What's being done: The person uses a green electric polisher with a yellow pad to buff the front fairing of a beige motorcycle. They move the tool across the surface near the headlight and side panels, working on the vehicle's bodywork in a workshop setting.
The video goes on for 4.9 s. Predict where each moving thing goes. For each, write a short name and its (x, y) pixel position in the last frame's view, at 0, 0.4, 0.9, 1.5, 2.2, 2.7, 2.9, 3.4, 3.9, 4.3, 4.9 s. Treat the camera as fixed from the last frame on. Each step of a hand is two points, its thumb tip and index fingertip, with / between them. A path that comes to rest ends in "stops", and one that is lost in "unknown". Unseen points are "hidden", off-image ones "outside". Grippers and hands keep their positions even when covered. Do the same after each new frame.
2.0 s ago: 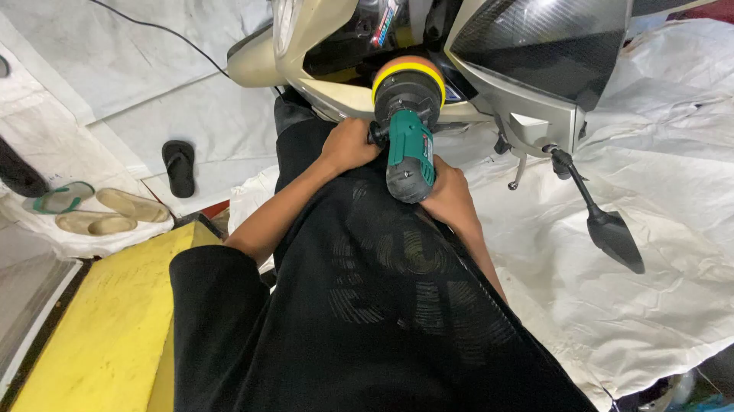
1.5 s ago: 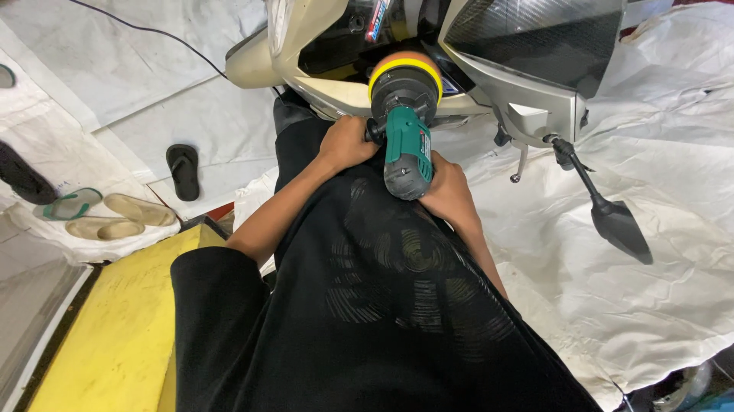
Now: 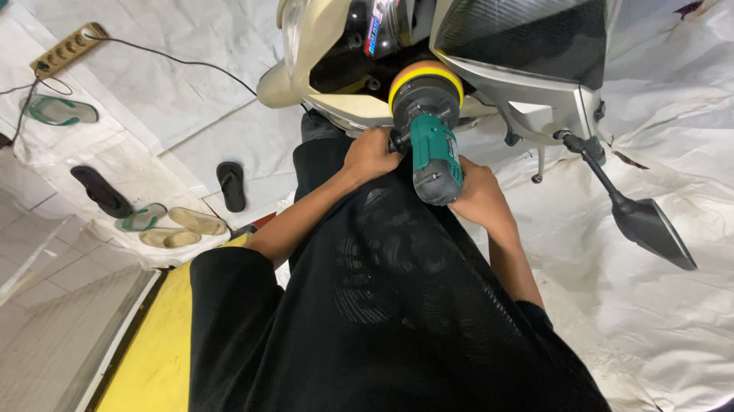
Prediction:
green electric polisher with yellow pad: (431, 130) (441, 132) (447, 131) (458, 127) stops
left hand: (395, 155)/(387, 154) (406, 155)/(397, 158) (412, 160)/(406, 164) (437, 159)/(427, 164) stops
right hand: (435, 190)/(448, 179) (450, 192)/(461, 176) (463, 189)/(471, 170) (486, 184)/(500, 191) stops

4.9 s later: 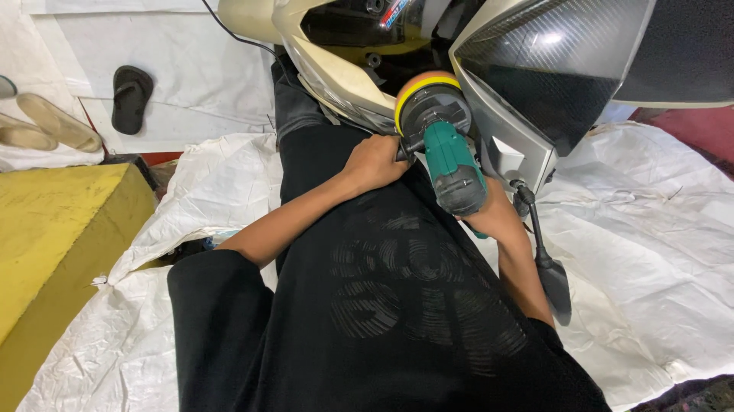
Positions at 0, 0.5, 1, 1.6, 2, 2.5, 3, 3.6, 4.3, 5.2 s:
green electric polisher with yellow pad: (440, 140) (440, 139) (439, 140) (433, 138) (430, 135) (430, 134) (424, 132) (420, 130) (417, 125) (412, 118)
left hand: (402, 159)/(393, 163) (402, 161)/(392, 163) (402, 154)/(391, 159) (392, 152)/(384, 155) (391, 150)/(382, 152) (389, 149)/(379, 151) (384, 148)/(376, 149) (382, 144)/(373, 147) (380, 141)/(371, 142) (374, 133)/(364, 139)
right hand: (452, 203)/(459, 219) (448, 200)/(456, 218) (445, 203)/(451, 204) (429, 196)/(438, 197) (425, 193)/(435, 195) (422, 191)/(432, 195) (411, 188)/(426, 191) (408, 186)/(423, 188) (405, 181)/(421, 182) (402, 174)/(417, 172)

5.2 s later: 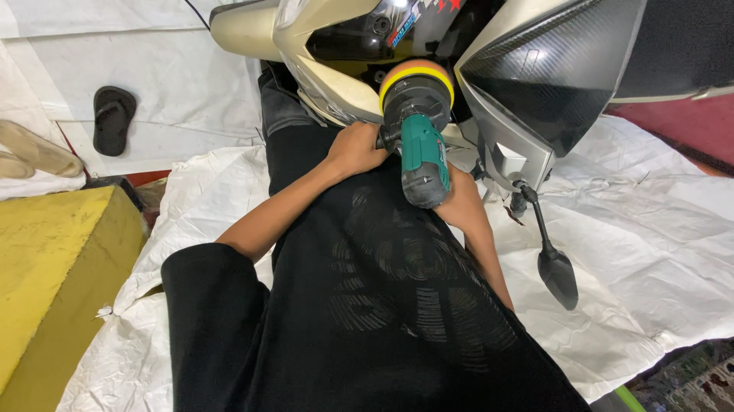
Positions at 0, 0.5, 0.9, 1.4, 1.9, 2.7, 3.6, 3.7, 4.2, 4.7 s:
green electric polisher with yellow pad: (420, 132) (416, 129) (413, 127) (410, 124) (405, 123) (396, 119) (379, 113) (378, 113) (369, 110) (358, 106)
left hand: (382, 147)/(373, 153) (380, 145)/(370, 151) (379, 144)/(368, 149) (375, 143)/(363, 150) (372, 141)/(360, 149) (360, 139)/(351, 147) (347, 133)/(337, 144) (346, 135)/(336, 144) (338, 129)/(328, 140) (329, 131)/(319, 139)
right hand: (417, 185)/(428, 182) (415, 183)/(426, 178) (413, 180)/(424, 176) (411, 178)/(421, 172) (408, 177)/(420, 172) (397, 176)/(414, 170) (385, 170)/(395, 160) (381, 170)/(393, 160) (373, 167)/(388, 157) (360, 167)/(376, 152)

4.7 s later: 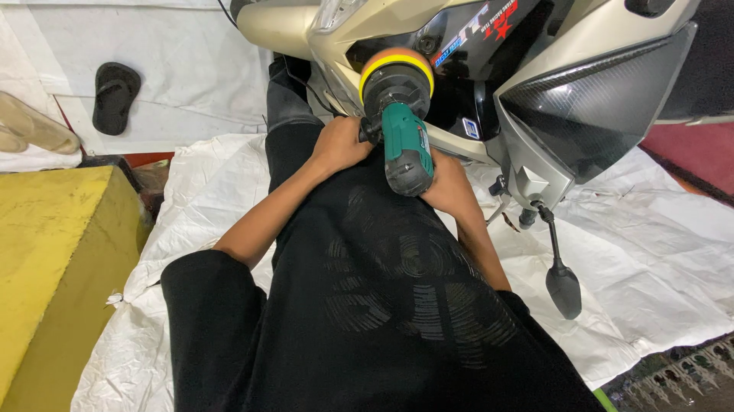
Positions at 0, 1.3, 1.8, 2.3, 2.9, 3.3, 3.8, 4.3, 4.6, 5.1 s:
green electric polisher with yellow pad: (400, 119) (378, 106) (371, 103) (360, 97) (352, 92) (345, 90) (339, 87) (334, 83) (331, 83) (324, 80)
left hand: (366, 139)/(356, 146) (349, 130)/(340, 136) (340, 126)/(333, 132) (332, 121)/(323, 127) (326, 115)/(315, 124) (319, 113)/(309, 124) (314, 111)/(305, 120) (309, 108)/(301, 115) (307, 109)/(299, 117) (298, 107)/(293, 116)
right hand: (401, 179)/(414, 165) (378, 159)/(396, 153) (373, 157)/(392, 150) (367, 151)/(386, 145) (360, 147)/(378, 139) (358, 147)/(376, 137) (351, 143)/(370, 133) (348, 142)/(364, 129) (347, 145)/(365, 132) (341, 142)/(359, 129)

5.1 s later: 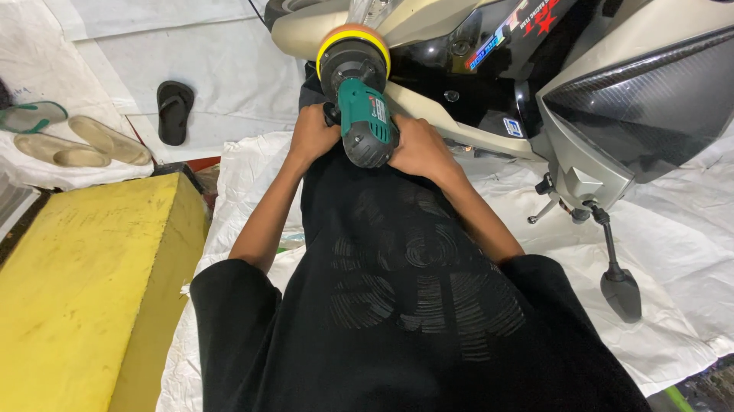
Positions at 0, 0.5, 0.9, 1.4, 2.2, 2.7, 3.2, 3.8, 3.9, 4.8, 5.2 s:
green electric polisher with yellow pad: (358, 95) (356, 95) (354, 93) (352, 95) (353, 91) (354, 89) (352, 83) (351, 81) (354, 82) (353, 70) (351, 51)
left hand: (335, 123)/(330, 132) (336, 122)/(329, 132) (336, 117)/(328, 130) (338, 114)/(325, 131) (341, 112)/(320, 127) (340, 110)/(318, 120) (334, 102)/(309, 107) (325, 92)/(301, 90) (324, 90)/(299, 86) (317, 54)/(300, 36) (319, 14)/outside
right hand: (378, 156)/(395, 140) (377, 153)/(394, 140) (383, 154)/(393, 138) (372, 149)/(386, 139) (374, 147)/(386, 139) (373, 148)/(385, 141) (362, 152)/(374, 136) (345, 151)/(354, 140) (341, 150)/(351, 142) (316, 129)/(324, 125) (306, 96)/(319, 93)

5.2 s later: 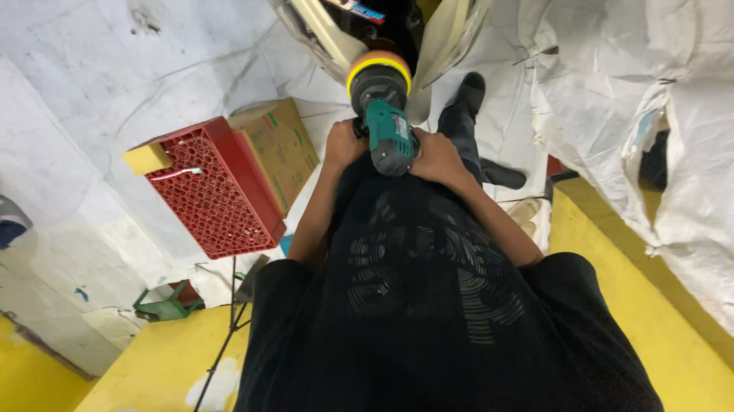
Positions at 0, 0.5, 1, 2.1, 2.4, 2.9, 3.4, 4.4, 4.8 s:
green electric polisher with yellow pad: (383, 112) (378, 108) (371, 102) (367, 97) (366, 93) (365, 88) (367, 81) (371, 70) (370, 67)
left hand: (366, 134)/(356, 140) (357, 130)/(351, 130) (349, 122)/(341, 127) (351, 109)/(336, 122) (350, 105)/(336, 120) (345, 104)/(330, 114) (338, 99)/(330, 110) (347, 94)/(342, 98) (348, 92)/(345, 94)
right hand: (405, 158)/(412, 137) (393, 152)/(405, 144) (390, 147)/(402, 141) (388, 140)/(397, 138) (383, 138)/(396, 135) (376, 133)/(398, 133) (385, 128)/(404, 128) (388, 120)/(408, 116) (390, 119)/(408, 109)

